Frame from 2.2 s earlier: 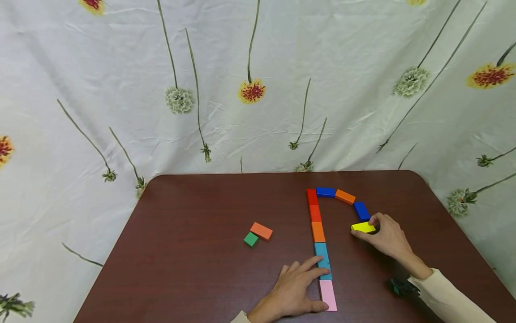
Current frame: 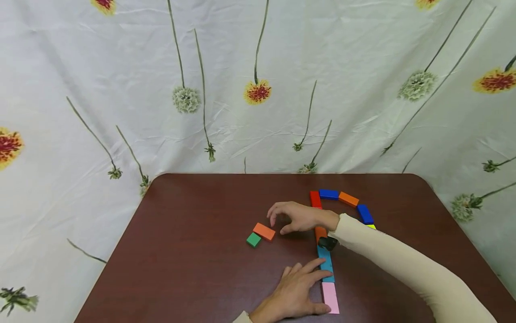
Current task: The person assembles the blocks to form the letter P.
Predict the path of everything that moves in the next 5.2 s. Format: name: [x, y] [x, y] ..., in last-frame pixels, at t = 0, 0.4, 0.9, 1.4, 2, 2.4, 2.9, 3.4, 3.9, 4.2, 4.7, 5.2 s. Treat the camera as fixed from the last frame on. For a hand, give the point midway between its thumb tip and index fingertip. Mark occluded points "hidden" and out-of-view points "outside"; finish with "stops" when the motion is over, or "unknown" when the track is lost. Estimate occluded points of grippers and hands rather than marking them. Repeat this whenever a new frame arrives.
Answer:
orange rectangular block: [264, 231] [264, 232] [276, 221] [324, 207] [343, 224] [343, 229] [345, 231] [346, 231] [347, 232] [347, 232] [347, 232] hidden
right hand: [266, 229] [260, 236] [263, 223] [310, 209] [330, 224] [332, 228] [338, 231] [343, 232] [341, 233] [341, 233] [341, 233] [318, 222]

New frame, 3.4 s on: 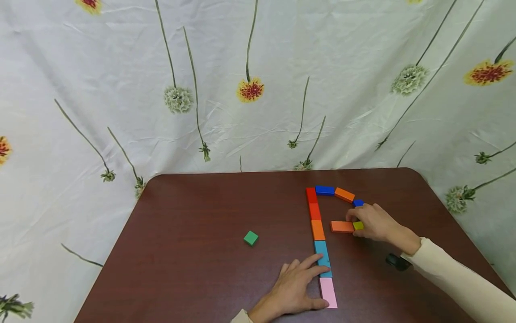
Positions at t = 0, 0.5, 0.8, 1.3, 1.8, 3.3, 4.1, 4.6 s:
small green block: [251, 238] [251, 238] [251, 238] [251, 238] [251, 238] [251, 239] [273, 229] [311, 213]
right hand: [339, 228] [337, 229] [337, 229] [337, 229] [314, 219] [239, 242] [261, 229] [299, 214]

